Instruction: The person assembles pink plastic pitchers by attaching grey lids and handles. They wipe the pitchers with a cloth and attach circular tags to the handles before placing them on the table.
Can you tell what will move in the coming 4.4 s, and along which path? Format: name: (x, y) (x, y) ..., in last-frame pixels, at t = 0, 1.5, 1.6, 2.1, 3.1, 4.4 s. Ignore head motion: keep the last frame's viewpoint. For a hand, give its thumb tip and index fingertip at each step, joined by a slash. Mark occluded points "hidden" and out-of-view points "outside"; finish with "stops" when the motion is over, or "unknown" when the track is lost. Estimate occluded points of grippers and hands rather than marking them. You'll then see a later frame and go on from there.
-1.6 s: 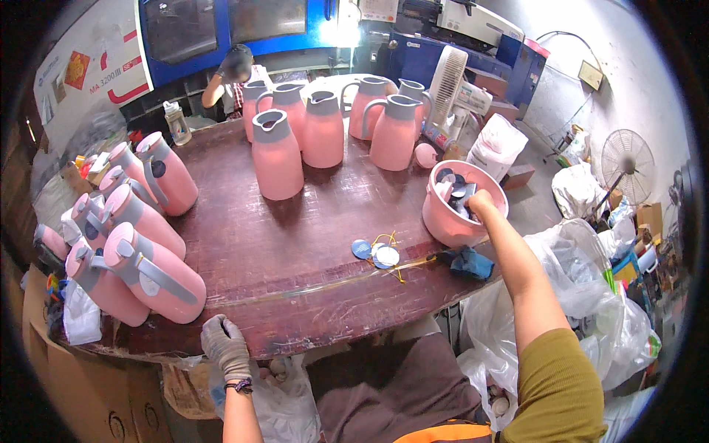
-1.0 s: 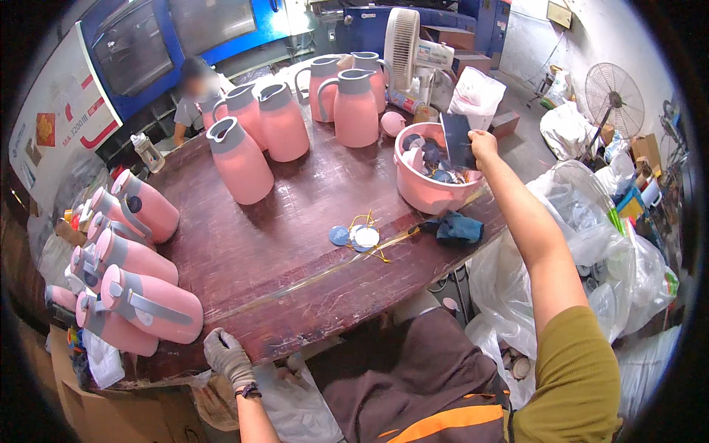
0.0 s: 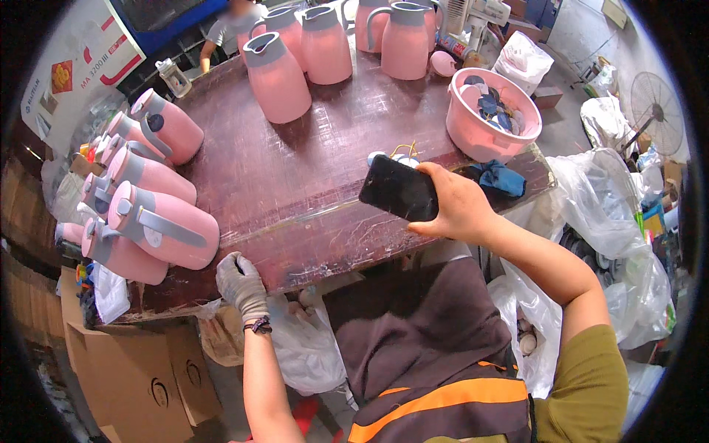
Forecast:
black smartphone: (399, 189) (417, 174) (456, 97) (501, 89) (498, 102) (498, 102)
pink pitcher with grey handle: (277, 80) (277, 80) (277, 80) (277, 80) (273, 85) (439, 334)
left hand: (240, 260)/(237, 257) (240, 258)/(235, 255) (237, 260)/(233, 257) (235, 263)/(232, 261) (247, 56)/(225, 41) (429, 292)/(413, 290)
right hand: (415, 224)/(423, 166) (434, 202)/(442, 144) (457, 133)/(484, 85) (485, 91)/(511, 89) (451, 227)/(451, 217) (512, 346)/(513, 344)

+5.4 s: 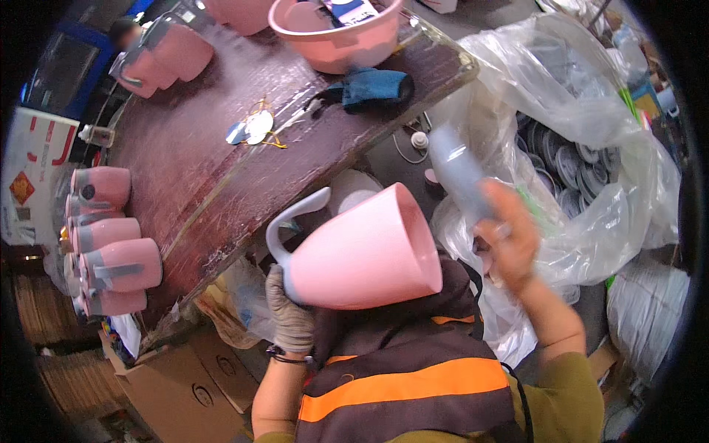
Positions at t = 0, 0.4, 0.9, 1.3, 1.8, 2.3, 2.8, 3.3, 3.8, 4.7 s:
pink pitcher with grey handle: (357, 255) (327, 267) (312, 246) (286, 289) (278, 270) (260, 283) (281, 279) (278, 280) (278, 280) (330, 287)
round grey pitcher base: (460, 175) (383, 235) (389, 224) hidden hidden hidden hidden hidden hidden hidden
round blue tag with yellow string: hidden hidden hidden hidden (244, 130) (280, 202) (309, 268) (256, 285) (256, 288) (341, 160)
left hand: (269, 269)/(295, 258) (263, 296)/(278, 282) (247, 294)/(257, 271) (234, 301)/(240, 287) (277, 279)/(288, 261) (253, 299)/(263, 274) (283, 285)/(288, 271) (253, 290)/(253, 289) (267, 301)/(253, 297) (322, 325)/(318, 316)
right hand: (485, 221)/(491, 189) (410, 281)/(400, 254) (401, 269)/(394, 244) (339, 190)/(337, 191) (242, 140)/(251, 123) (298, 216)/(280, 193) (309, 264)/(324, 260) (316, 272)/(318, 270) (280, 294)/(243, 275) (351, 167)/(345, 158)

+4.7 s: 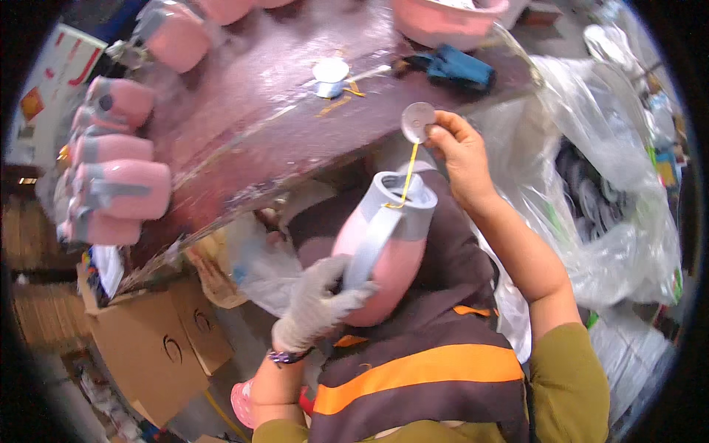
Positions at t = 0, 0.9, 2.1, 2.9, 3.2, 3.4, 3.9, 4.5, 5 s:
pink pitcher with grey handle: (382, 249) (403, 228) (373, 245) (357, 244) (353, 230) (343, 253) (352, 260) (168, 153) (138, 118)
round blue tag with yellow string: (419, 122) (435, 232) hidden (365, 280) (345, 258) (334, 246) (391, 288) (156, 169) (112, 130)
pink lid with grey lever: hidden hidden (427, 194) (392, 239) (406, 201) (329, 256) (378, 218) (117, 134) (96, 104)
left hand: (368, 289)/(361, 280) (379, 253)/(372, 236) (431, 298)/(427, 277) (382, 274)/(377, 244) (371, 251)/(368, 227) (332, 211)/(338, 186) (415, 301)/(416, 288) (158, 178)/(159, 180) (211, 179)/(206, 174)
right hand: (429, 131)/(422, 121) (486, 255)/(485, 254) (429, 213)/(431, 159) (426, 247)/(400, 204) (423, 223)/(427, 166) (430, 306)/(401, 248) (419, 253)/(399, 177) (435, 206)/(430, 184) (328, 71)/(327, 57)

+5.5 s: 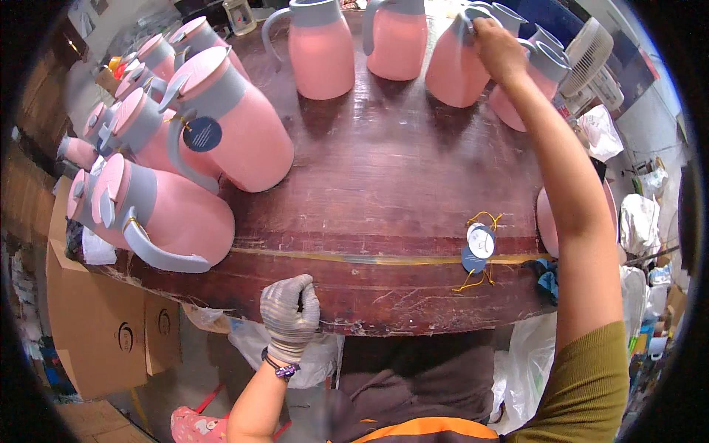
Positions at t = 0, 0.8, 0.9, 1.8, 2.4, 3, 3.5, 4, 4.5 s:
pink pitcher with grey handle: (460, 64) (418, 355) (430, 356) (455, 396) (455, 400) (418, 412) (413, 395) (426, 399) (430, 393)
round grey pitcher base: hidden hidden hidden (517, 375) (493, 392) (474, 425) hidden hidden hidden
left hand: (309, 289)/(308, 280) (419, 379)/(412, 363) (419, 379)/(415, 370) (442, 424)/(440, 418) (431, 437)/(428, 423) (373, 437)/(370, 435) (373, 421)/(365, 405) (415, 423)/(420, 413) (421, 417)/(427, 404)
right hand: (475, 41)/(475, 25) (572, 349)/(567, 350) (566, 363)/(565, 363) (520, 404)/(529, 397) (494, 422)/(501, 414) (483, 440)/(480, 430) (476, 388)/(468, 395) (487, 403)/(488, 398) (471, 414)/(489, 400)

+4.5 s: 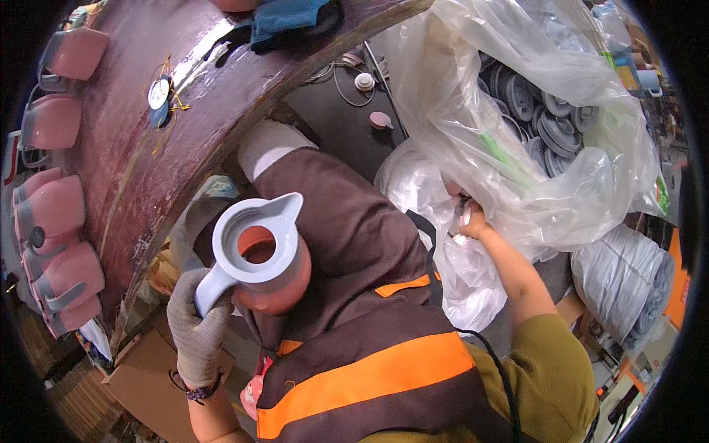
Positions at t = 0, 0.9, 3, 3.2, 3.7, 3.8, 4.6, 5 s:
pink pitcher with grey handle: (264, 257) (224, 299) (181, 289) (180, 289) (206, 272) (206, 276) (175, 310) (175, 310)
round blue tag with yellow string: hidden hidden (172, 93) (179, 86) (222, 268) (232, 271) (211, 282) (187, 219)
pink lid with grey lever: (463, 218) (267, 280) (156, 226) (156, 228) (175, 203) (174, 205) (143, 234) (143, 234)
left hand: (222, 299)/(215, 281) (264, 315)/(245, 287) (203, 284)/(219, 266) (192, 284)/(217, 268) (221, 277)/(211, 255) (221, 278)/(211, 260) (196, 302)/(175, 296) (173, 283)/(180, 271)
right hand: (457, 227)/(468, 200) (283, 297)/(235, 237) (177, 91)/(165, 83) (181, 69)/(175, 64) (222, 245)/(213, 238) (224, 258)/(215, 246) (212, 298)/(156, 276) (198, 221)/(193, 203)

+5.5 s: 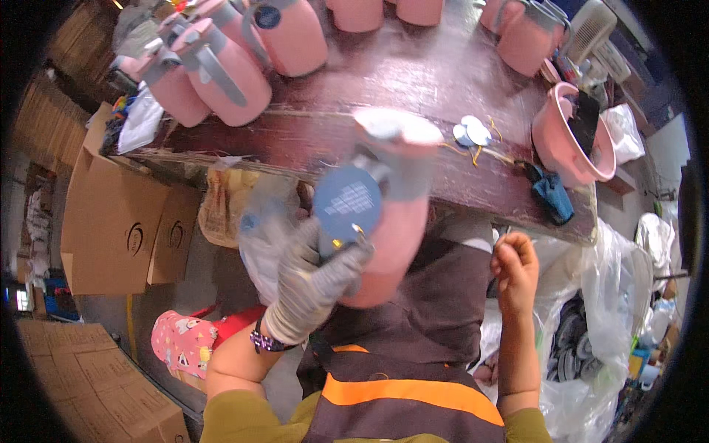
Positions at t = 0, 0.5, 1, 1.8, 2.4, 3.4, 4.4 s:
pink pitcher with grey handle: (382, 210) (246, 103) (301, 139) (288, 46) stops
pink pitcher with grey handle: (419, 10) (419, 10) (419, 10) (419, 10) (426, 0) (457, 234) (492, 303)
round blue tag with yellow string: (347, 204) (290, 102) (437, 102) (263, 34) stops
pink lid with grey lever: (397, 126) (228, 59) (307, 83) outside stops
left hand: (364, 243)/(359, 231) (309, 126)/(310, 118) (367, 216)/(366, 204) (315, 133)/(296, 118) (325, 153)/(323, 138) (388, 221)/(382, 203) (419, 317)/(421, 297)
right hand: (504, 245)/(505, 241) (448, 243)/(448, 229) (417, 104)/(415, 97) (431, 155)/(427, 153) outside (520, 332)/(518, 334) (490, 317)/(505, 292)

